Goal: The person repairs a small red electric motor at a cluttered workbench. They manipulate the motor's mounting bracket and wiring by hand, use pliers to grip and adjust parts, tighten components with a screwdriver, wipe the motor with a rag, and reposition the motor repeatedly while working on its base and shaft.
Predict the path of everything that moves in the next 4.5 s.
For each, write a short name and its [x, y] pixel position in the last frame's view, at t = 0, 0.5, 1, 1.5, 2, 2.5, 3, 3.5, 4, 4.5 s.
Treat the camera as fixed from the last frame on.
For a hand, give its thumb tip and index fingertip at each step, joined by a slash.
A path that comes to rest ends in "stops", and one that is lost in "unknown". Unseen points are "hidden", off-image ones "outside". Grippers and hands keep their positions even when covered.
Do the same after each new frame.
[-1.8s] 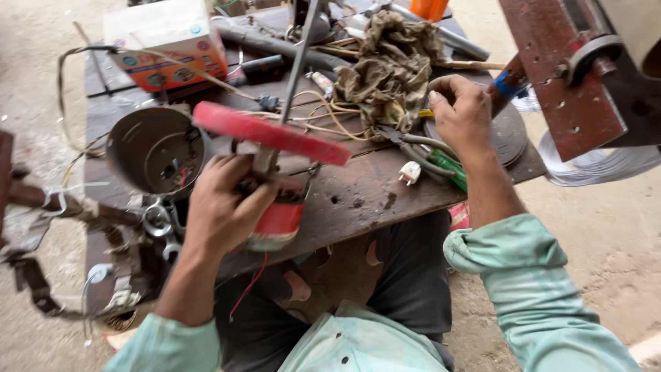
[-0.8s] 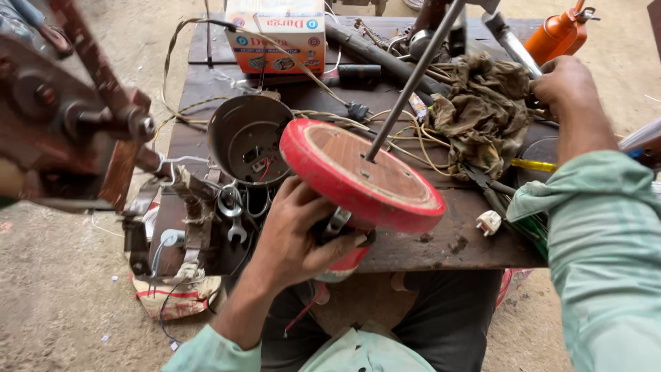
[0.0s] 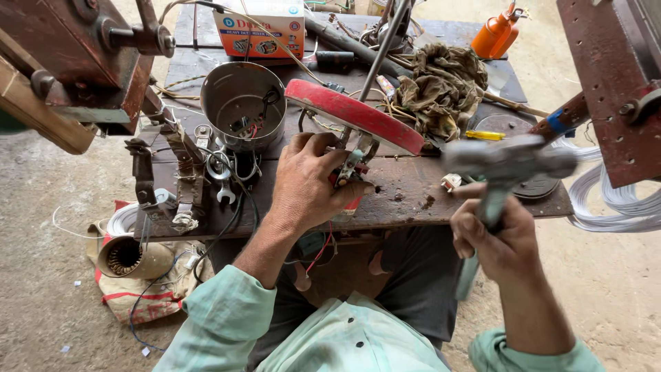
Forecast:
red motor with red-rimmed disc and long shaft: [351, 134] [357, 140] [359, 144] [333, 204] [352, 147] [354, 147] [356, 142] [343, 175] [334, 199] [323, 186]
steel ball-peen hammer: [498, 191] [444, 205] [457, 247] [445, 312] [448, 275] [437, 275] [407, 219] [456, 284] [488, 188] [479, 162]
left hand: [370, 194]/[352, 158] [373, 193]/[358, 167] [369, 201]/[359, 173] [342, 270]/[330, 234] [368, 201]/[357, 175] [366, 200]/[356, 177] [362, 202]/[357, 173] [349, 228]/[343, 206] [330, 261]/[327, 232] [289, 229]/[297, 217]
right hand: [472, 215]/[466, 195] [445, 223]/[449, 192] [453, 238]/[458, 210] [427, 299]/[442, 270] [422, 256]/[450, 224] [432, 251]/[435, 219] [426, 248]/[424, 217] [452, 275]/[470, 249] [465, 187]/[488, 181] [428, 154]/[431, 129]

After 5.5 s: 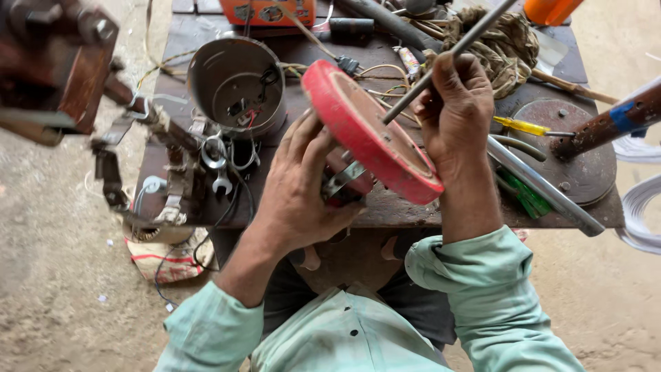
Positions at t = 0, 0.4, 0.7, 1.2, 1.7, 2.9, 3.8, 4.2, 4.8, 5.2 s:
red motor with red-rimmed disc and long shaft: [367, 143] [408, 116] [419, 106] [434, 110] [426, 124] [394, 142] [432, 118] [384, 188] [391, 235] [381, 219]
left hand: [357, 206]/[336, 125] [392, 176]/[360, 83] [406, 174]/[364, 80] [411, 177]/[380, 89] [409, 199]/[362, 110] [398, 219]/[384, 187] [438, 280]/[443, 262] [331, 270]/[318, 179] [350, 351]/[357, 274] [345, 315]/[348, 243]
right hand: [451, 53]/[443, 55] [472, 56]/[460, 46] [504, 40]/[476, 41] [499, 50]/[474, 47] [499, 66]/[479, 54] [534, 127]/[513, 138] [548, 80]/[534, 96] [502, 192]/[489, 195] [518, 245]/[494, 254] [448, 192]/[439, 152]

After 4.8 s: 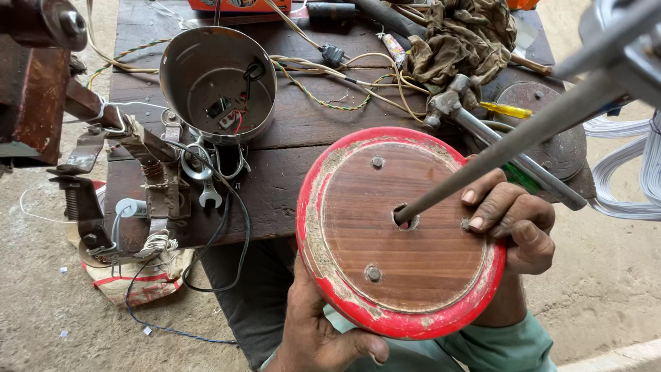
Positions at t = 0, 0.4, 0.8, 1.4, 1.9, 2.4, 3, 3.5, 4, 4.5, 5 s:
red motor with red-rimmed disc and long shaft: [400, 232] [398, 220] [384, 205] [375, 184] [356, 138] [338, 108] [327, 107] [333, 105] [340, 109] [344, 111] [349, 118]
pliers with dark grey handles: [496, 129] [496, 129] [496, 129] [496, 129] [496, 129] [496, 129] [475, 135] [532, 40] [508, 150] [446, 164] [448, 172]
left hand: [385, 363]/[371, 277] [378, 328]/[360, 247] [332, 270]/[329, 214] [341, 230]/[327, 195] [343, 145]/[334, 139] [319, 113]/[313, 105] [298, 114]/[295, 100] [304, 114]/[298, 100] [309, 113]/[308, 95] [313, 113]/[309, 91] [316, 120]/[310, 97]
right hand: [524, 228]/[498, 238] [466, 186]/[451, 144] [401, 139]/[404, 113] outside/[531, 2] [436, 107]/[405, 92] [469, 63]/[460, 66] [480, 121]/[466, 107] [530, 61]/[528, 58] [478, 183]/[475, 167] [475, 176]/[467, 159] [479, 176]/[481, 165]

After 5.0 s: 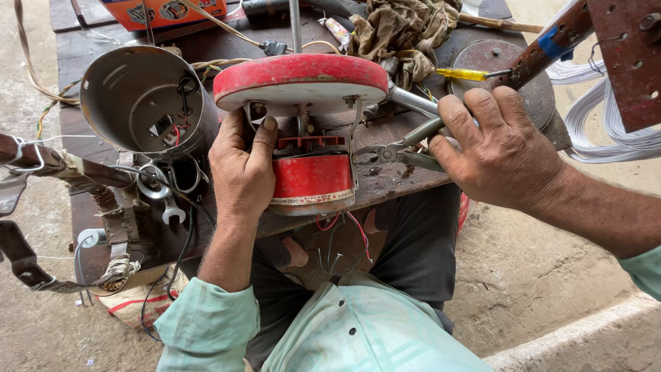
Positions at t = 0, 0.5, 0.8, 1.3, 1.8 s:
red motor with red-rimmed disc and long shaft: [304, 112] [310, 106] [332, 102] [312, 108] [310, 110]
pliers with dark grey handles: [405, 149] [425, 151] [409, 163] [387, 175] [429, 145]
left hand: [269, 121]/[261, 98] [278, 110]/[285, 106] [292, 107]/[257, 91] [320, 94]/[293, 51] [332, 95]/[334, 38]
right hand: [444, 147]/[443, 136] [433, 170]/[430, 142] [399, 187]/[393, 162] [377, 196]/[370, 181] [443, 149]/[440, 132]

